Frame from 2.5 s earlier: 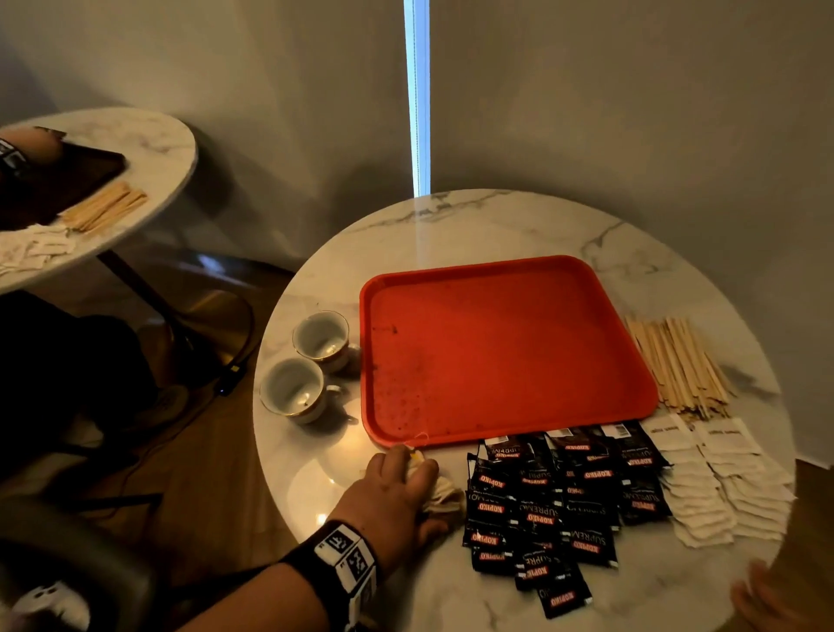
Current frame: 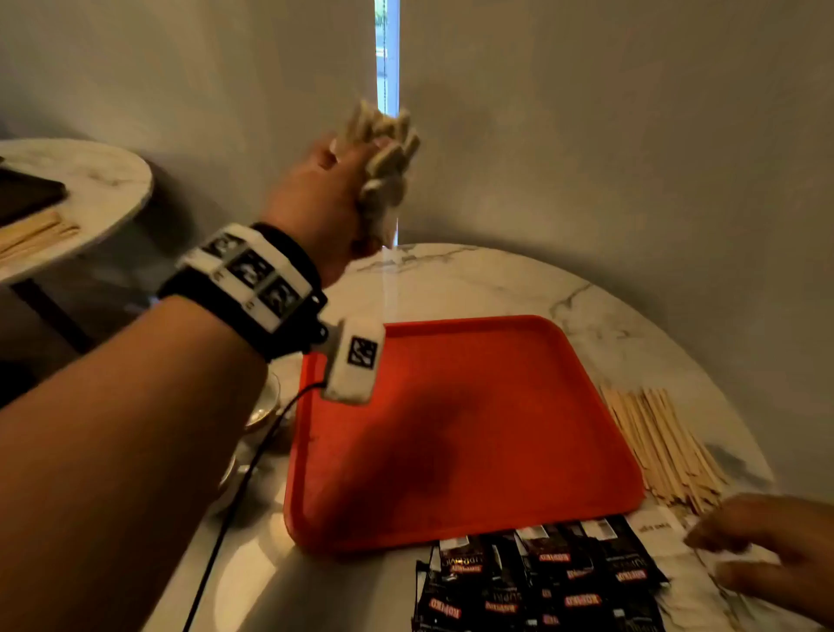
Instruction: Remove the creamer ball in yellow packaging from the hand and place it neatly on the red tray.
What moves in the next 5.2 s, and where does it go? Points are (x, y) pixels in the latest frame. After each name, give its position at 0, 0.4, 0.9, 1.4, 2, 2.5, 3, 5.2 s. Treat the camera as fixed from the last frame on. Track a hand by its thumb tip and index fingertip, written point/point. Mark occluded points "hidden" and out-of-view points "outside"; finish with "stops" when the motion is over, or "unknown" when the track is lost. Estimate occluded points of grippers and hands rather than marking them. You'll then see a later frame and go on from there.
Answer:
bunch of cream tea bags: hidden (383, 263) (337, 367) (346, 365) (366, 352) (367, 368) (357, 360) (253, 322)

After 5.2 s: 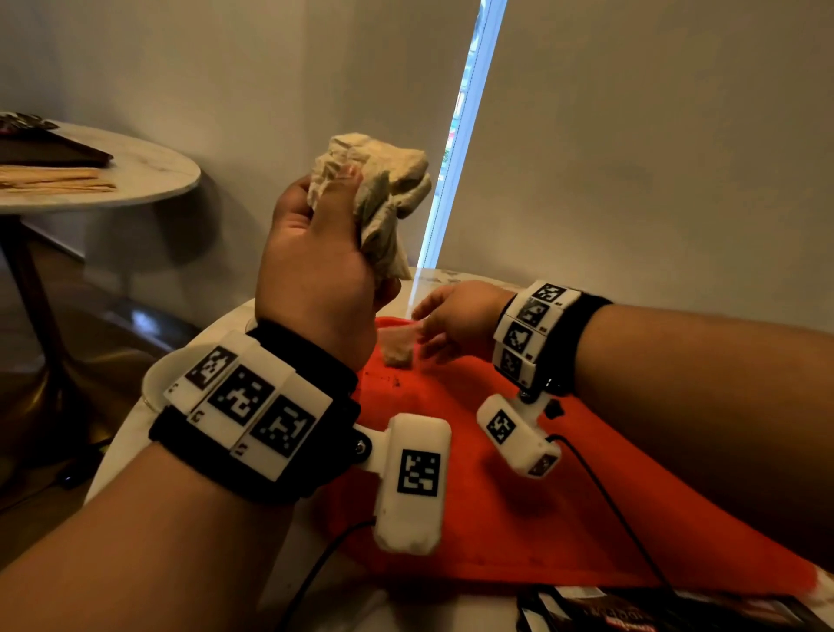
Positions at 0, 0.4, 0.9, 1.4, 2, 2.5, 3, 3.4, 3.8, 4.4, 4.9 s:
bunch of cream tea bags: (374, 193) (372, 195) (379, 204) (423, 235) (417, 254) (361, 205) (366, 214) (369, 215) (369, 217) (415, 249) (418, 260)
cream tea bag: hidden hidden hidden hidden (440, 196) (463, 288) (382, 340) (387, 344) (380, 342) (391, 356) (391, 356)
left hand: (349, 180)/(360, 169) (348, 176)/(359, 175) (364, 173)/(374, 181) (404, 208)/(417, 203) (413, 215)/(418, 217) (340, 172)/(348, 174) (344, 177)/(353, 177) (349, 177)/(355, 179) (350, 180)/(355, 180) (401, 213)/(412, 207) (414, 222)/(420, 223)
right hand: (422, 337)/(412, 329) (412, 374)/(389, 358) (392, 369)/(386, 356) (479, 182)/(471, 217) (453, 231)/(445, 219) (475, 297)/(486, 282) (399, 354)/(379, 344) (403, 347)/(390, 337) (383, 350)/(383, 351) (456, 182)/(445, 217) (452, 260)/(438, 235)

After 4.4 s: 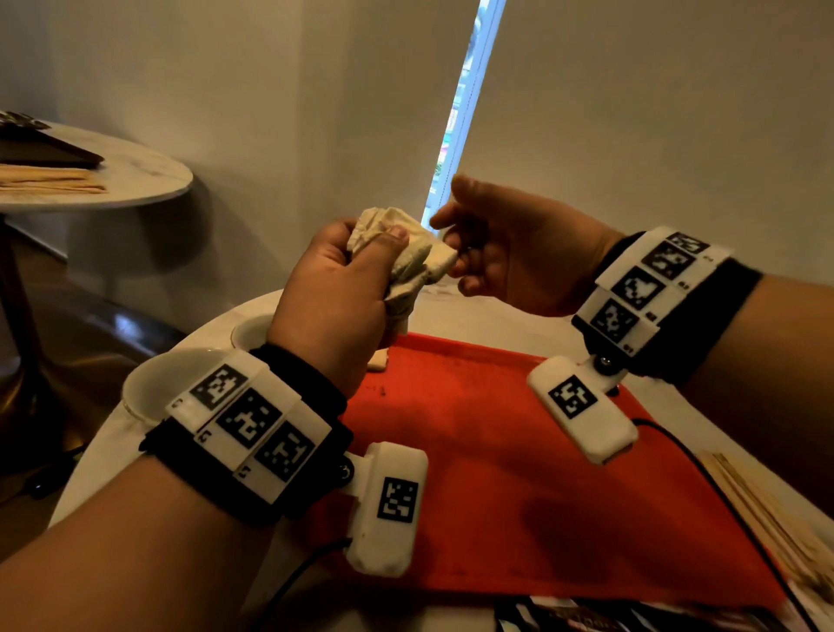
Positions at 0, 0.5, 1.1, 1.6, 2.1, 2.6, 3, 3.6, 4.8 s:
bunch of cream tea bags: (405, 258) (409, 269) (404, 269) (358, 230) (362, 233) (364, 236) (371, 239) (397, 270) (398, 269)
cream tea bag: hidden hidden (449, 238) (417, 343) (368, 358) (366, 351) (369, 366) stops
left hand: (392, 222)/(404, 217) (405, 232)/(412, 233) (398, 231)/(408, 232) (340, 191)/(351, 196) (346, 194)/(353, 199) (350, 196)/(357, 199) (358, 202)/(366, 208) (397, 222)/(395, 224) (403, 245)/(403, 235)
right hand: (447, 195)/(436, 228) (442, 270)/(428, 246) (469, 259)/(452, 229) (422, 331)/(414, 324) (385, 359)/(377, 354) (372, 375)/(355, 375) (381, 370)/(361, 364) (409, 253)/(396, 243) (425, 259)/(423, 252)

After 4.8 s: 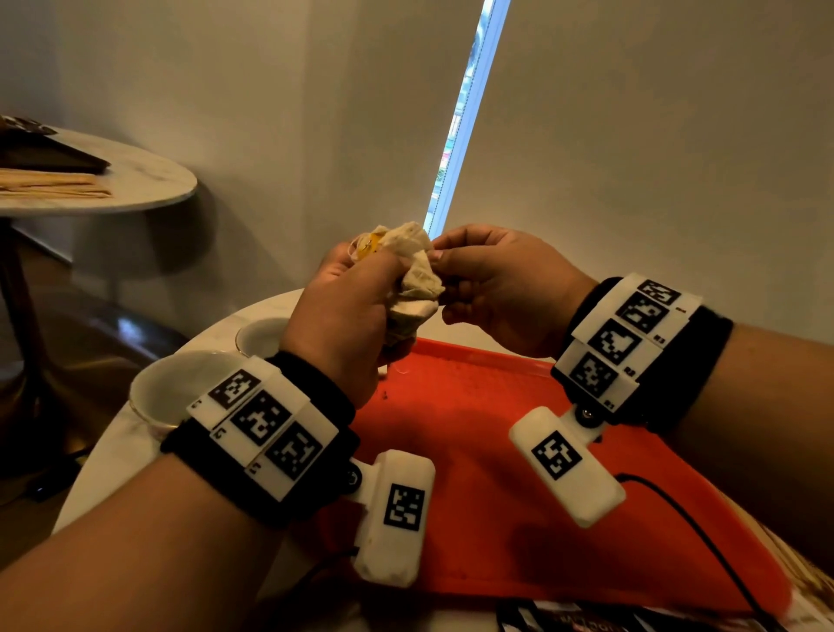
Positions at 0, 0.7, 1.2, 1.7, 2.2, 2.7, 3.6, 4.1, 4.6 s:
bunch of cream tea bags: (401, 274) (388, 268) (355, 240) (359, 240) (363, 241) (365, 245) (395, 271) (395, 273) (383, 266)
cream tea bag: (421, 271) (436, 244) (427, 330) (369, 367) (372, 366) (373, 350) (379, 370) stops
left hand: (407, 250)/(407, 240) (390, 250)/(391, 230) (358, 217)/(360, 211) (360, 214)/(363, 215) (362, 216)/(367, 216) (364, 229)/(372, 216) (395, 230)/(398, 228) (380, 233)/(390, 229) (366, 224)/(372, 224)
right hand: (428, 263)/(426, 257) (452, 252)/(451, 248) (442, 334)/(424, 325) (373, 362)/(366, 361) (379, 355)/(375, 349) (352, 388)/(361, 381) (415, 282)/(406, 254) (429, 289)/(417, 247) (450, 298)/(442, 279)

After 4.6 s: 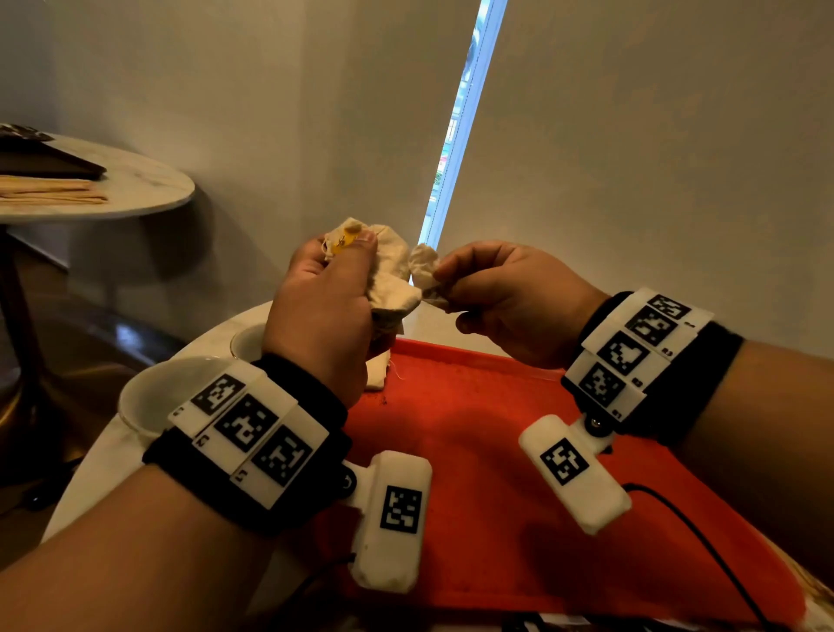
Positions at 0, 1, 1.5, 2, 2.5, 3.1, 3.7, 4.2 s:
bunch of cream tea bags: (380, 268) (366, 248) (372, 252) (379, 255) (402, 279) (403, 285) (367, 258) (362, 249)
cream tea bag: (429, 274) (368, 377) (370, 376) hidden hidden hidden (373, 373) hidden
cream tea bag: hidden hidden hidden hidden hidden (425, 262) (444, 274) (370, 391)
left hand: (363, 225)/(369, 226) (346, 203)/(355, 208) unknown
right hand: (450, 301)/(442, 281) (374, 362)/(364, 368) (377, 365)/(372, 370) (377, 353)/(365, 359) (431, 226)/(423, 248) (426, 281)/(426, 269) (448, 280)/(453, 273) (385, 388)/(382, 386)

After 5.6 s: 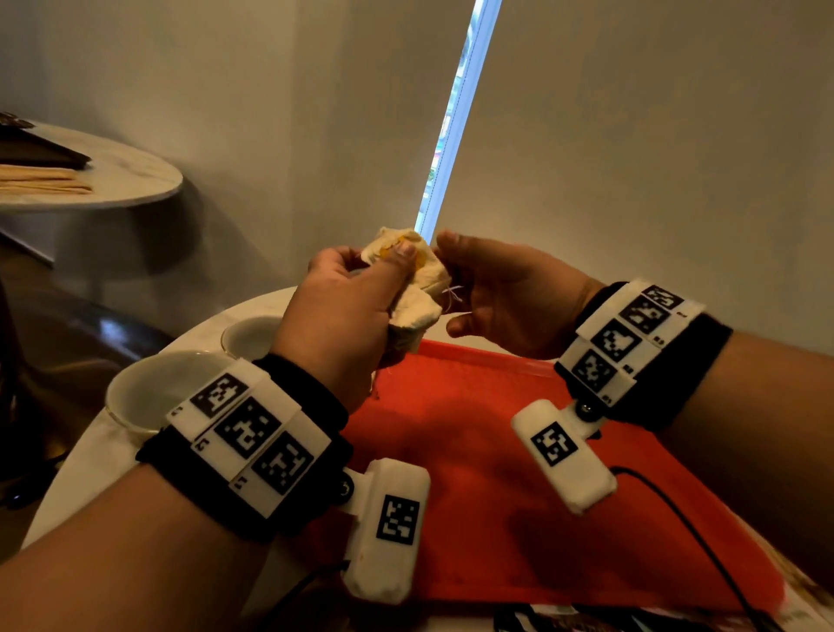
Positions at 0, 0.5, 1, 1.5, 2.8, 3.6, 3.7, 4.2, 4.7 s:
bunch of cream tea bags: (409, 284) (435, 309) (420, 351) (418, 361) (419, 344) (423, 306) (422, 314) (403, 301) (376, 262)
cream tea bag with yellow tag: (397, 249) (446, 269) (477, 258) (489, 254) (438, 300) (456, 274) (450, 275) (436, 268) (471, 285)
left hand: (402, 233)/(384, 244) (446, 264)/(413, 267) (434, 313)/(427, 289) (417, 324)/(425, 306) (424, 338)/(414, 297) (421, 268)/(439, 271) (446, 271)/(452, 273) (426, 263)/(450, 269) (388, 239)/(390, 231)
right hand: (438, 244)/(421, 271) (442, 303)/(430, 285) (469, 276)/(456, 268) (479, 271)/(463, 258) (436, 327)/(419, 313) (444, 296)/(433, 283) (436, 304)/(427, 290) (429, 298)/(434, 281) (466, 290)/(462, 283)

